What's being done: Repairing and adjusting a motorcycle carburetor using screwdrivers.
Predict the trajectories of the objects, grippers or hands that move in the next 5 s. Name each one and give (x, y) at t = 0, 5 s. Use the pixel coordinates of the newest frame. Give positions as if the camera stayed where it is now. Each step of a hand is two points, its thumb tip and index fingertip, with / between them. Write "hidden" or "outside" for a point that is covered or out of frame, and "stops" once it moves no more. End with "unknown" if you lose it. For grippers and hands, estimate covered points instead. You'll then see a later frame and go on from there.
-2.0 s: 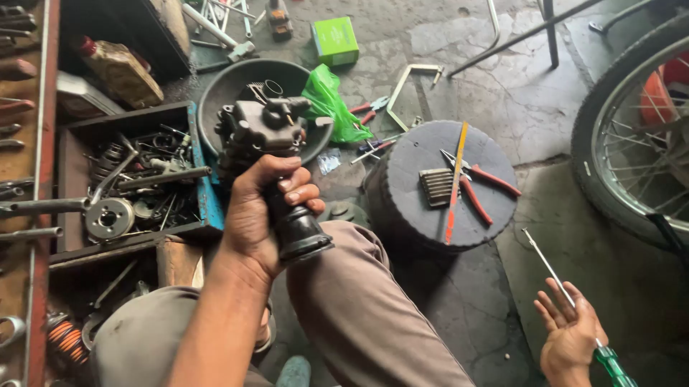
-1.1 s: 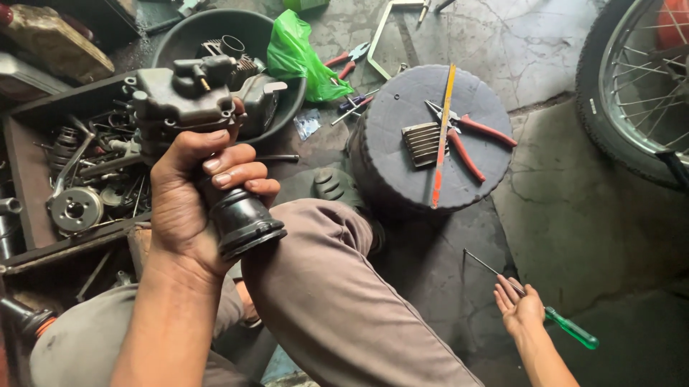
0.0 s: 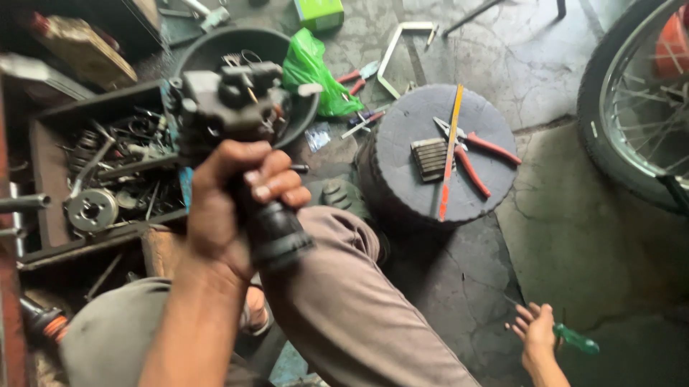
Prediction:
carburetor body with black intake boot: (235, 131) (318, 286)
metal carburetor float bowl cover: (234, 97) (340, 271)
left hand: (253, 143)/(251, 162) (339, 342)/(325, 344)

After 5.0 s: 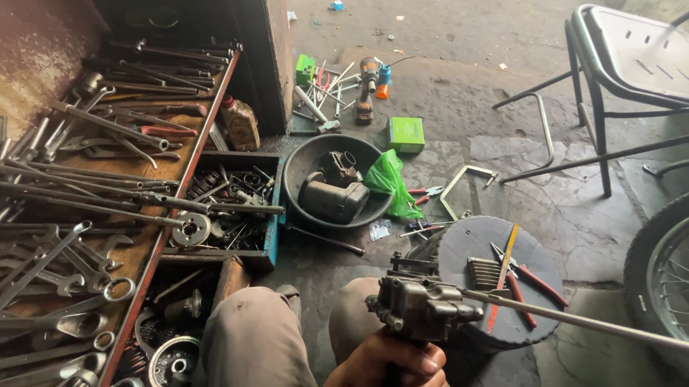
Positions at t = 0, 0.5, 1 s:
carburetor body with black intake boot: (415, 312) (411, 300) (399, 274)
metal carburetor float bowl cover: (436, 304) (430, 290) (416, 260)
left hand: (424, 364)/(410, 363) (428, 350)/(419, 349) (411, 310)/(440, 270)

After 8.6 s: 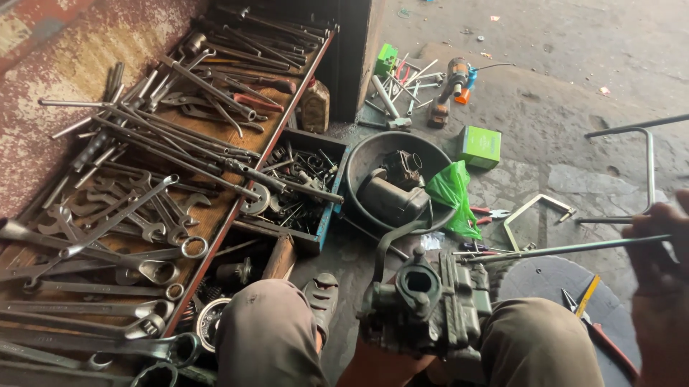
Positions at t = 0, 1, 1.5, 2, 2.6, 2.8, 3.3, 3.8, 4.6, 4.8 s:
carburetor body with black intake boot: (418, 306) hidden hidden hidden (421, 307) (418, 301) (373, 287) (374, 276) (418, 295) (420, 298)
long green-handled screwdriver: (603, 244) (601, 228) (602, 229) (613, 229) (511, 235) (514, 228) (628, 240) outside outside outside
metal carburetor float bowl cover: (472, 301) hidden hidden hidden (475, 304) (474, 300) (377, 263) (373, 252) (419, 273) (421, 279)
right hand: (669, 230)/(672, 210) (643, 213)/(618, 204) (639, 216)/(617, 201) (560, 245)/(539, 242) (483, 271)/(482, 273) (484, 268)/(484, 270) (578, 270)/(577, 261) outside outside outside

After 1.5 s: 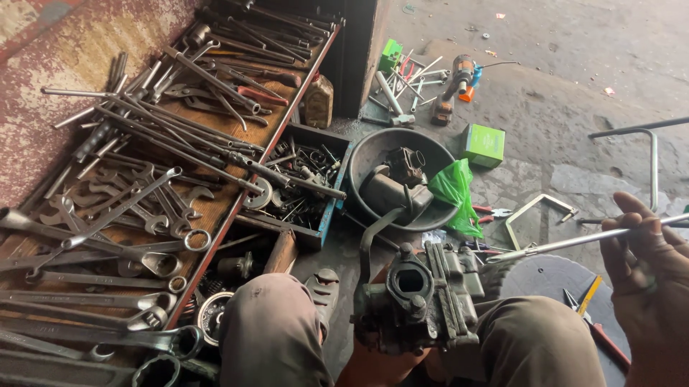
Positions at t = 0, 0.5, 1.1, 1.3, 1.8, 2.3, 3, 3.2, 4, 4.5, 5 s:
carburetor body with black intake boot: hidden hidden (427, 306) (425, 300) (383, 285) (385, 274) (427, 294) (429, 298) (459, 344) (469, 338) (471, 306)
long green-handled screwdriver: (614, 233) (628, 233) (523, 236) (526, 230) (641, 245) outside outside outside outside outside hidden
metal carburetor float bowl cover: hidden hidden (483, 304) (482, 301) (387, 261) (384, 249) (429, 272) (430, 278) (480, 351) (497, 353) outside
right hand: (653, 221)/(630, 205) (573, 248)/(550, 245) (494, 272)/(491, 274) (494, 269)/(493, 271) (588, 273)/(587, 264) outside outside outside outside outside/(589, 375) outside

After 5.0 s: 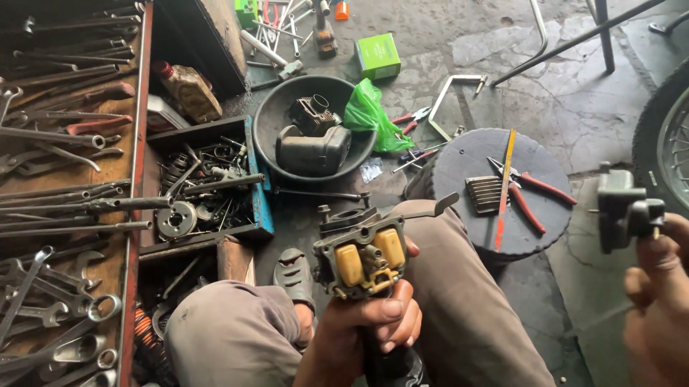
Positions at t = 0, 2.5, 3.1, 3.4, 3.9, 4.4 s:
carburetor body with black intake boot: (363, 256) (327, 241) (286, 220) (286, 219) (286, 220) (276, 220)
long green-handled screwdriver: hidden (551, 268) (432, 282) (433, 283) (431, 286) (467, 260)
left hand: (394, 304)/(414, 250) (376, 262)/(364, 256) (333, 231)/(328, 231) (333, 229)/(327, 228) (327, 228)/(329, 227) (311, 232)/(313, 198)
right hand: (654, 230)/(640, 219) (630, 228)/(618, 237) (488, 321)/(465, 302) (485, 316)/(465, 299) (477, 311)/(463, 303) (518, 289)/(506, 273)

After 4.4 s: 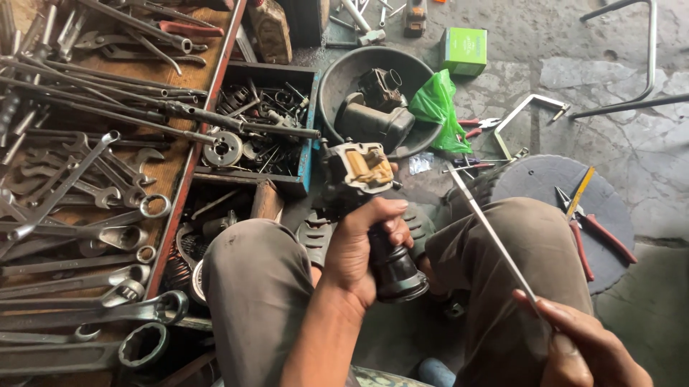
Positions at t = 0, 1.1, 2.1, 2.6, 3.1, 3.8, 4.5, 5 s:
carburetor body with black intake boot: (361, 183) (423, 216) (429, 221) (428, 216) (427, 220) (421, 218) (395, 211) (378, 206)
long green-handled screwdriver: (519, 282) (536, 227) (553, 233) (548, 236) (548, 233) (552, 228) (517, 198) (482, 200)
left hand: (396, 205)/(399, 174) (443, 261)/(450, 259) (446, 271)/(449, 269) (431, 241)/(458, 253) (441, 246)/(457, 259) (457, 266)/(454, 263) unknown
right hand: (567, 325)/(558, 306) (457, 241)/(505, 249) (465, 248)/(520, 254) (460, 250)/(518, 252) (456, 251)/(514, 258) (460, 257)/(522, 234) (450, 241)/(478, 222) (439, 236)/(447, 204)

